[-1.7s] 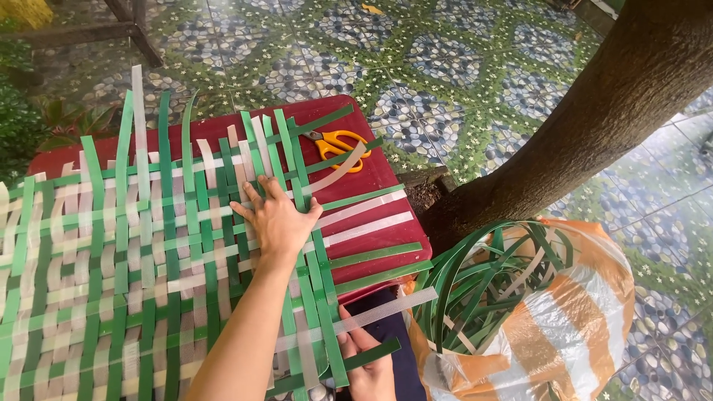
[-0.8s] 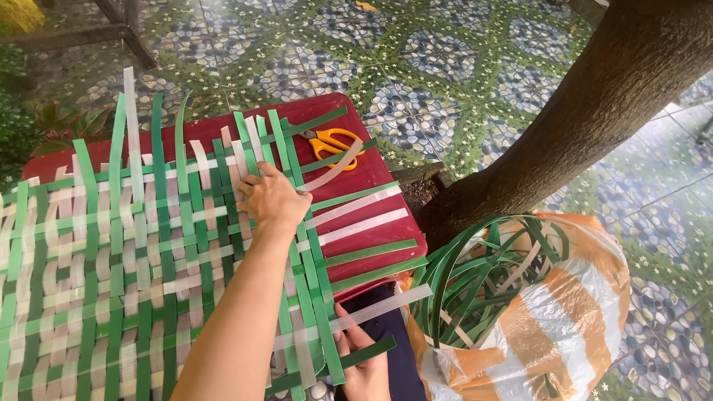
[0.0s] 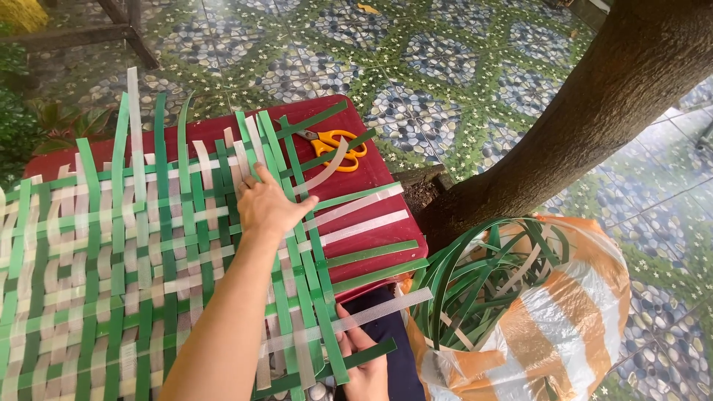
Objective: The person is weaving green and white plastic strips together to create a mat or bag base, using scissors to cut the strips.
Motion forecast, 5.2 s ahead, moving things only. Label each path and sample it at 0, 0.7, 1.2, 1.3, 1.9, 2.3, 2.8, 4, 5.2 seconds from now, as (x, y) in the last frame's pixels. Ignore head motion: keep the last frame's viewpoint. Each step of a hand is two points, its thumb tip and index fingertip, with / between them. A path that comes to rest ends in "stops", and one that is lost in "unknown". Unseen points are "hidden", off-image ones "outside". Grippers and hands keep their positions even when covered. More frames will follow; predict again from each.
woven green and white strip mat: (162, 273) (160, 274) (171, 257) (170, 257) (160, 260) (162, 264) (165, 272) (111, 300) (96, 315)
dark green plastic strip: (315, 373) (315, 373) (315, 373) (315, 373) (308, 362) (302, 356) (301, 355) (233, 382) (207, 383)
left hand: (320, 195)/(258, 164) (311, 197)/(263, 180) (314, 198)/(274, 195) (314, 198)/(274, 196) (310, 340)/(317, 309) (300, 398)/(282, 334) (292, 389)/(287, 349) outside/(202, 365) outside/(159, 383)
right hand: (337, 333)/(338, 308) (333, 339)/(328, 310) (434, 317)/(381, 298) (438, 330)/(368, 299) (340, 336)/(347, 362) (337, 325)/(333, 326) (347, 314)/(336, 309) (334, 328)/(331, 309) (339, 329)/(337, 310)

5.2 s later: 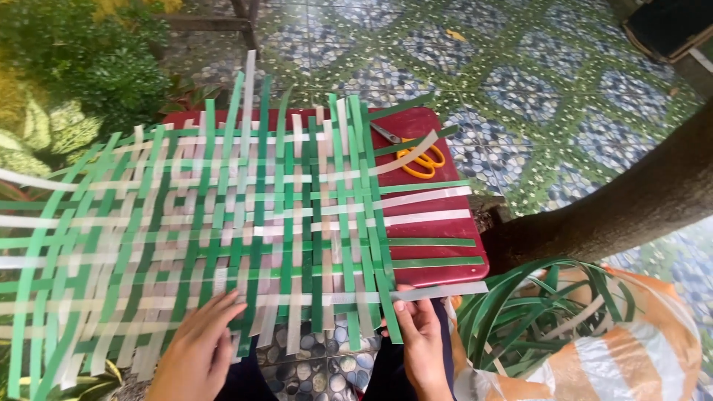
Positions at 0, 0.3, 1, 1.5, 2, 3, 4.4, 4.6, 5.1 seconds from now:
dark green plastic strip: (284, 313) (285, 313) (284, 313) (286, 313) (246, 305) stops
left hand: (228, 336)/(244, 303) (208, 335)/(221, 303) (215, 340)/(232, 299) (217, 333)/(233, 300) (207, 299)/(222, 266) (300, 222)/(271, 209) (335, 221)/(290, 193) (333, 222)/(290, 194) (285, 205)/(258, 181)
right hand: (398, 305)/(398, 288) (399, 307)/(399, 301) (403, 307)/(401, 290) (401, 307)/(396, 292) (492, 324)/(487, 310) (387, 233)/(391, 232) (382, 229)/(386, 224) (384, 231)/(384, 222) (372, 250)/(384, 225)

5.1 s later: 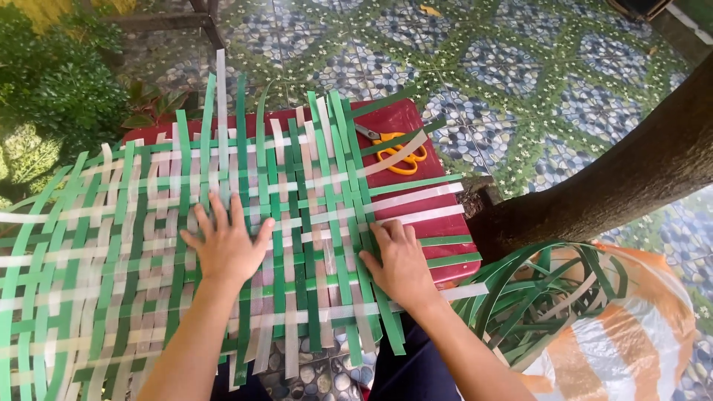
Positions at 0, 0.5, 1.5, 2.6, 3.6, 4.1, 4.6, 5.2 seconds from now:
dark green plastic strip: (239, 341) (239, 341) (239, 341) (239, 341) (237, 340) (248, 338) (307, 327) (326, 325)
left hand: (269, 217)/(237, 193) (269, 221)/(235, 195) (271, 268)/(245, 235) unknown
right hand: (363, 255)/(373, 226) (335, 282)/(356, 234) (429, 324)/(403, 346) (381, 290)/(399, 311) (397, 324)/(401, 332) (411, 309)/(404, 295) (409, 312)/(405, 295) (417, 308)/(420, 330)

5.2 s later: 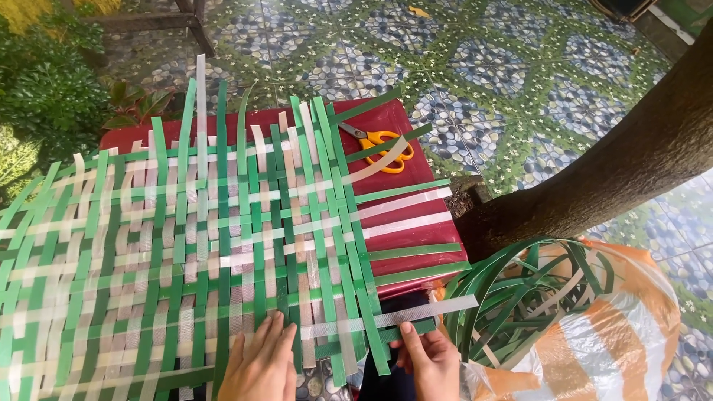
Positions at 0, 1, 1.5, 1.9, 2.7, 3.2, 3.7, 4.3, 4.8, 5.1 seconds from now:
left hand: (292, 356)/(292, 321) (285, 378)/(299, 331) (307, 398)/(299, 333) (305, 398)/(299, 333) (266, 376)/(289, 337) (294, 383)/(288, 337) (228, 353)/(241, 330) (243, 346)/(249, 338) (236, 350)/(247, 326) (278, 389)/(261, 317)
right hand: (405, 324)/(408, 347) (400, 336)/(394, 330) (466, 319)/(459, 349) (448, 325)/(444, 355) (412, 328)/(424, 323) (407, 329)/(398, 311) (397, 321)/(394, 315) (392, 329)/(393, 313) (410, 327)/(407, 349) (414, 329)/(408, 349)

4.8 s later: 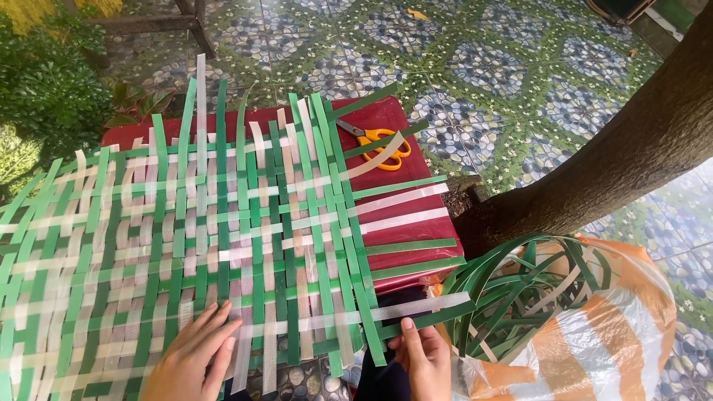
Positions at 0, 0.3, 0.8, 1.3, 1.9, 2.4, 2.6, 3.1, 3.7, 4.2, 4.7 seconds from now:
dark green plastic strip: (296, 353) (306, 352) (333, 351) (357, 347) (363, 344) (353, 340) (352, 337) (356, 335) (368, 332) (363, 335) (370, 331)
left hand: (233, 342)/(244, 319) (274, 381)/(258, 311) (236, 384)/(202, 313) (205, 398)/(205, 361) (206, 375)/(210, 361) (211, 368)/(212, 355) (211, 365)/(211, 351) (216, 376)/(191, 342) (179, 397)/(147, 331) (181, 384)/(147, 357) (183, 378)/(150, 371)
right hand: (405, 320)/(402, 342) (408, 322)/(403, 342) (471, 311)/(458, 331) (486, 313)/(468, 312) (490, 318)/(472, 314) (449, 315)/(436, 324) (441, 314)/(430, 314) (443, 309)/(443, 325) (442, 311)/(444, 330) (431, 315)/(431, 329) (443, 311)/(445, 327)

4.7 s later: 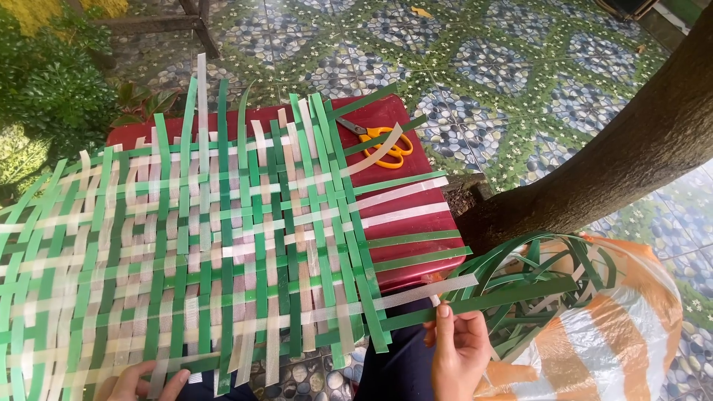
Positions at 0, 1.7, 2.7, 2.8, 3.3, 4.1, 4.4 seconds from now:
dark green plastic strip: (371, 327) (370, 334) (356, 349) (358, 351) (351, 343) (351, 339) (349, 335)
left hand: (187, 373)/(155, 365) (173, 365)/(153, 365) (182, 391)/(165, 359) (183, 386)/(165, 361) (197, 375)/(198, 352) (198, 367)/(202, 354) (205, 373)/(203, 356)
right hand: (444, 308)/(445, 324) (452, 311)/(447, 325) (426, 335)/(423, 324) (427, 337)/(422, 333) (425, 329)/(426, 313) (424, 324)/(422, 316) (420, 317)/(418, 320)

